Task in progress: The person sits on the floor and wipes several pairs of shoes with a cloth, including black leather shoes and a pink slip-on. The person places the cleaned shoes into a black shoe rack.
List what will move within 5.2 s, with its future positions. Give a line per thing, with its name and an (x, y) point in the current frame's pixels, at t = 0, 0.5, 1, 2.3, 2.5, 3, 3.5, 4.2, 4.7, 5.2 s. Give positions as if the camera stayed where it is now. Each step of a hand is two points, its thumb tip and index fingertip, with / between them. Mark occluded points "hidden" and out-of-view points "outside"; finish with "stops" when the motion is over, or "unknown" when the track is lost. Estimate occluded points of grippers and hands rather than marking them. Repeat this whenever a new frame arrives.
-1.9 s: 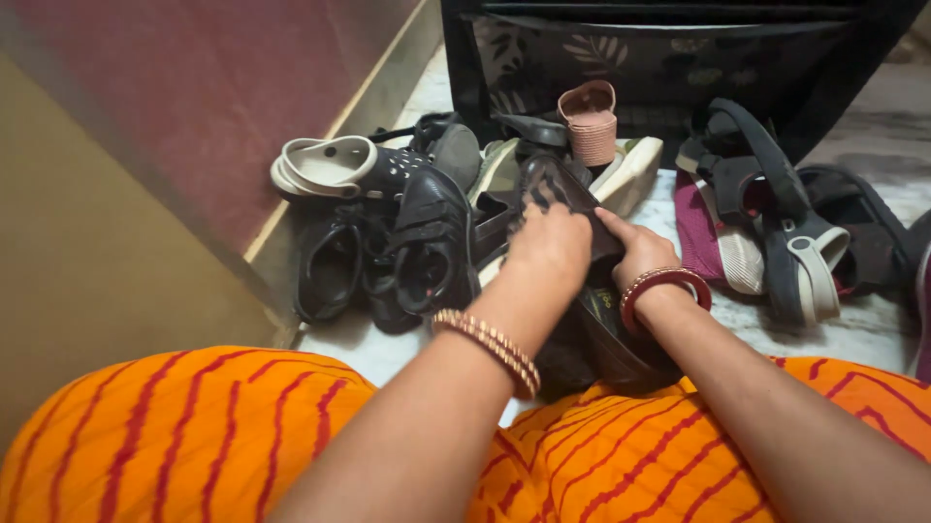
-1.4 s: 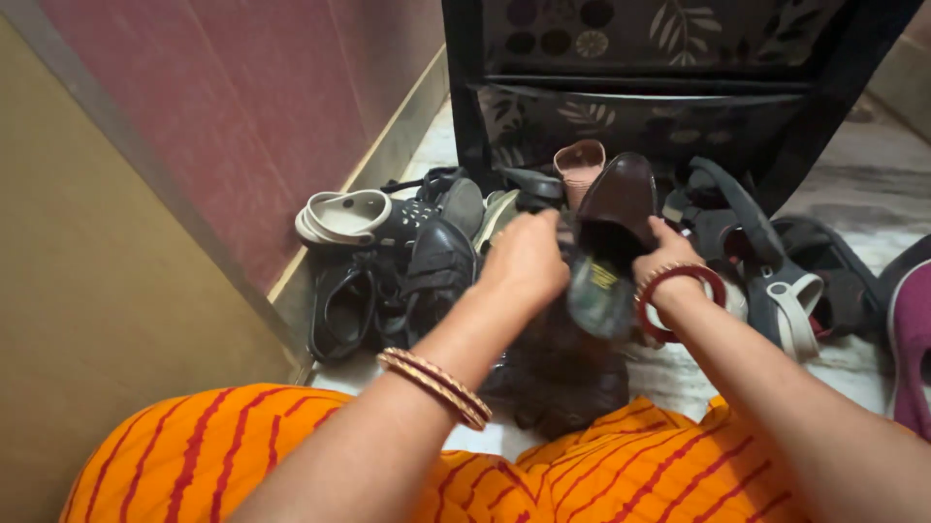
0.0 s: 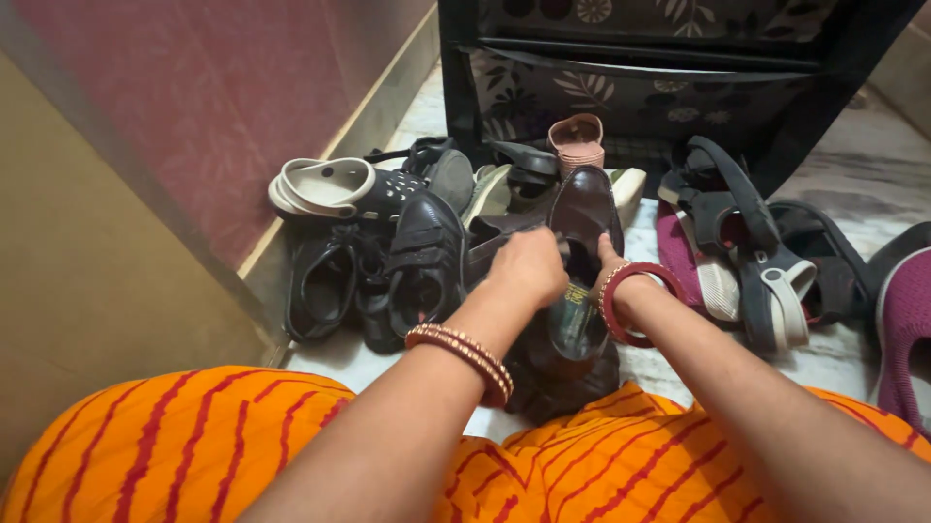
dark brown leather loafer: (582, 259) (584, 254) (603, 237) (648, 212) (638, 225) (554, 232) (685, 201) (718, 202) (662, 175) (651, 110)
brown and black striped cloth: (538, 337) (538, 367) (723, 240) (670, 133) (667, 117) (586, 168) (714, 118) (730, 134) (734, 255) hidden
left hand: (553, 274)/(545, 255) (572, 337)/(559, 336) (746, 248)/(687, 176) (705, 59)/(652, 120) (694, 75)/(639, 132) (579, 19)/(555, 107) outside/(695, 76) outside/(725, 85) (776, 21)/(659, 89) outside
right hand: (627, 264)/(598, 288) (583, 279)/(611, 243) (714, 191)/(682, 210) (693, 77)/(689, 72) (690, 70)/(689, 75) (592, 108)/(596, 92) (735, 26)/(735, 46) (766, 60)/(751, 66) (729, 218)/(747, 212) (702, 148)/(713, 119)

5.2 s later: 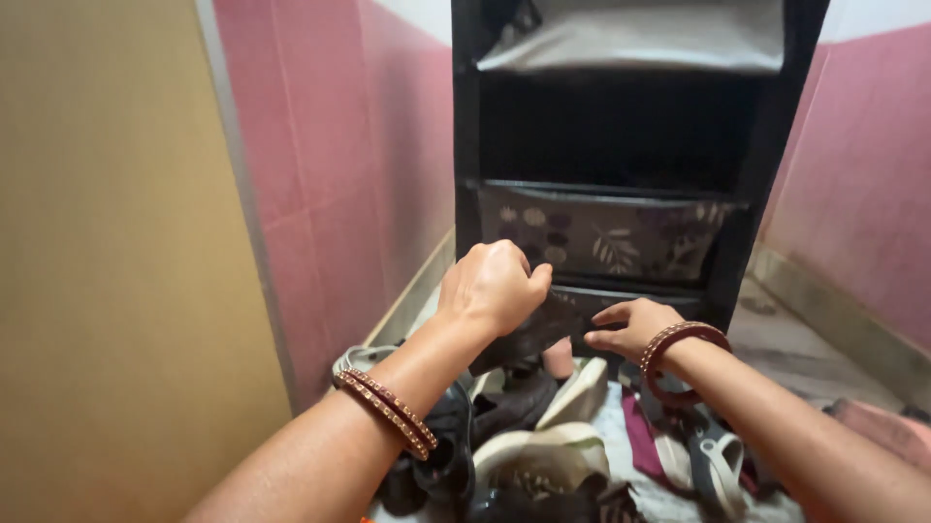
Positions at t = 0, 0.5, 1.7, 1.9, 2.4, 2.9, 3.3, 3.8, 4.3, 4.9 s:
dark brown leather loafer: (532, 331) (524, 258) (546, 167) (573, 161) (561, 95) (582, 101) (599, 110) (600, 149) (583, 151) (585, 153)
left hand: (546, 268)/(523, 284) (548, 192)/(510, 203) (569, 109)/(530, 127) (593, 96)/(558, 115) (621, 103)/(600, 124) (605, 136)/(610, 144) (600, 141)/(619, 113) (591, 158)/(602, 132) (590, 160)/(564, 131) (593, 163)/(562, 142)
right hand: (590, 340)/(600, 322) (572, 300)/(580, 247) (561, 237)/(574, 184) (567, 216)/(578, 204) (540, 175)/(586, 119) (567, 161)/(600, 144) (567, 162)/(604, 132) (576, 175)/(620, 142) (567, 174)/(610, 142) (567, 180)/(610, 144)

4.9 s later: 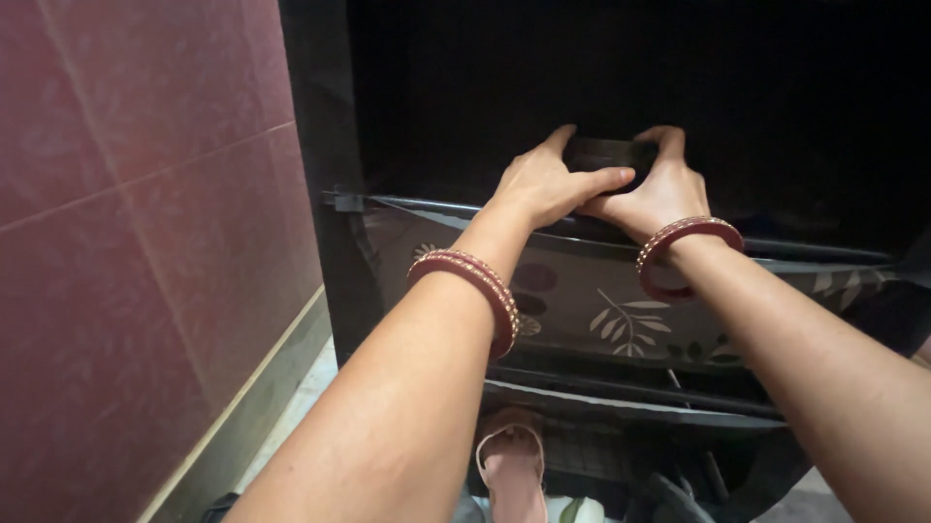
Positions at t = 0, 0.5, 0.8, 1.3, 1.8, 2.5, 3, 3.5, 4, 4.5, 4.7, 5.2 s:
dark brown leather loafer: (608, 154) (604, 162) (600, 152) (611, 170) (608, 173) (612, 172) (611, 172) (624, 172) (626, 171) (648, 171) stops
left hand: (628, 180)/(563, 129) (629, 178)/(568, 183) (619, 173)/(553, 133) (610, 184)/(571, 160) (579, 185)/(574, 150) (574, 200)/(572, 128) (578, 193)/(584, 134) (589, 183)/(608, 147) (610, 172)/(601, 154) (615, 174)/(605, 151) (610, 223)/(606, 190) outside
right hand: (573, 205)/(652, 138) (586, 216)/(648, 125) (587, 206)/(638, 127) (594, 207)/(635, 137) (598, 206)/(637, 137) (595, 205)/(644, 154) (601, 203)/(651, 146) (604, 186)/(650, 129) (613, 194)/(661, 121) (604, 189)/(652, 115) (603, 242)/(638, 154) outside

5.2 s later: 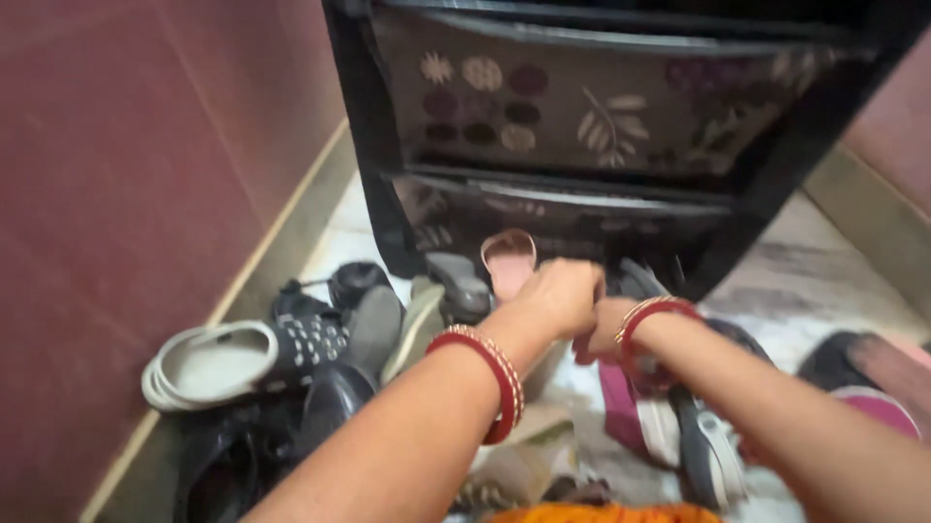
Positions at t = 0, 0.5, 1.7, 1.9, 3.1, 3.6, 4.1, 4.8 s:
dark brown leather loafer: (459, 373) (459, 373) (462, 387) (459, 377) (305, 133) (357, 118) outside outside
brown and black striped cloth: hidden hidden (550, 317) (551, 305) (401, 197) (534, 221) (401, 160) (547, 72)
left hand: (583, 325)/(591, 296) (571, 414)/(574, 400) (446, 371)/(403, 361) (446, 354)/(400, 348) (248, 64)/(287, 61) outside outside outside
right hand: (582, 356)/(587, 347) (575, 493)/(589, 476) (566, 210)/(558, 232) (574, 164)/(569, 186) outside outside outside outside

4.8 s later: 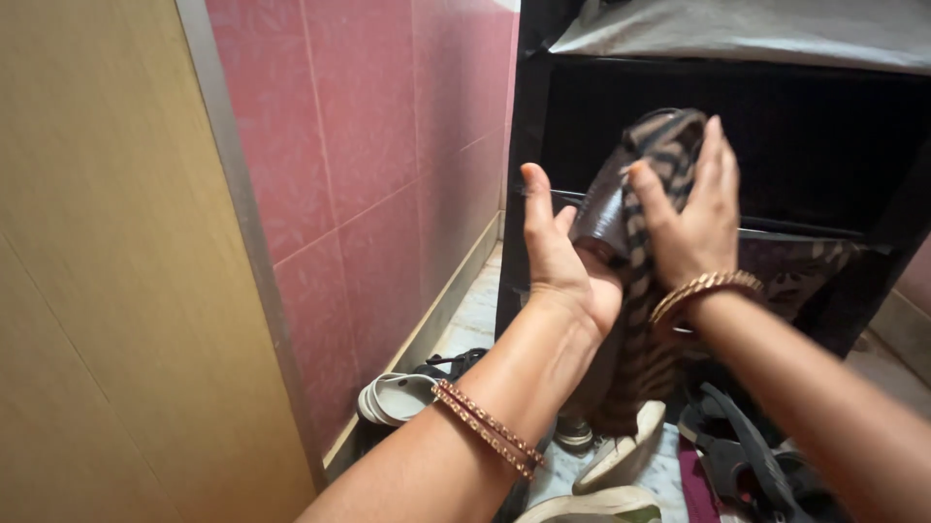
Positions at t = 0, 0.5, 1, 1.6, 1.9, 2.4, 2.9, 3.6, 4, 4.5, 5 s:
dark brown leather loafer: (602, 221) (605, 215) (589, 313) (544, 421) (540, 377) (575, 407) (556, 345) (538, 313) (593, 266) (606, 206) (604, 222)
brown and black striped cloth: (647, 269) (598, 374) (675, 350) (644, 378) (589, 324) (629, 325) (607, 454) (640, 405) (630, 352) (624, 341) (669, 498)
left hand: (522, 171)/(585, 200) (516, 180)/(579, 200) (558, 256)/(550, 270) (581, 381)/(545, 320) (537, 295)/(521, 287) (609, 274)/(602, 275) (538, 233)/(526, 218) (497, 244)/(497, 261) (536, 182)/(578, 247) (510, 141)/(570, 203) (497, 169)/(564, 219)
right hand: (639, 168)/(725, 116) (654, 257)/(627, 264) (740, 219)/(716, 232) (630, 264)/(629, 263) (587, 302)/(576, 313) (600, 286)/(593, 273) (573, 291)/(577, 274) (625, 259)/(637, 265) (599, 213)/(617, 211) (612, 199)/(642, 194) (586, 280)/(641, 221)

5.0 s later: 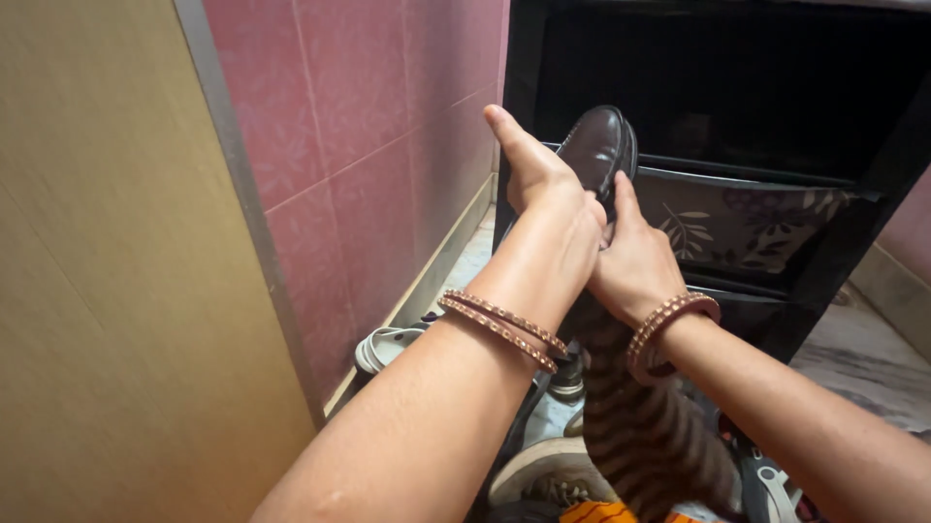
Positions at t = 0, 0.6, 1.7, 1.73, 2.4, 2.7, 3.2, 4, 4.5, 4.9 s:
dark brown leather loafer: (594, 167) (572, 298) (542, 315) (538, 317) (522, 311) (506, 256) (539, 314) (518, 298) (518, 304) (526, 295)
brown and black striped cloth: (647, 421) (660, 374) (594, 358) (596, 349) (556, 326) (591, 363) (579, 336) (568, 320) (574, 339) (635, 384)
left hand: (490, 112)/(556, 167) (635, 320)/(585, 273) (566, 153)/(566, 217) (572, 156)/(567, 223) (562, 134)/(556, 198) (598, 158)/(568, 221) (536, 132)/(560, 201) (616, 184)/(575, 265) (588, 177)/(536, 237) (580, 235)/(536, 241)
right hand: (575, 222)/(630, 167) (625, 218)/(620, 205) (566, 205)/(564, 217) (567, 200)/(564, 214) (577, 240)/(582, 209) (601, 195)/(585, 207) (573, 235)/(579, 205) (618, 231)/(613, 243) (581, 241)/(596, 262) (664, 246)/(681, 272)

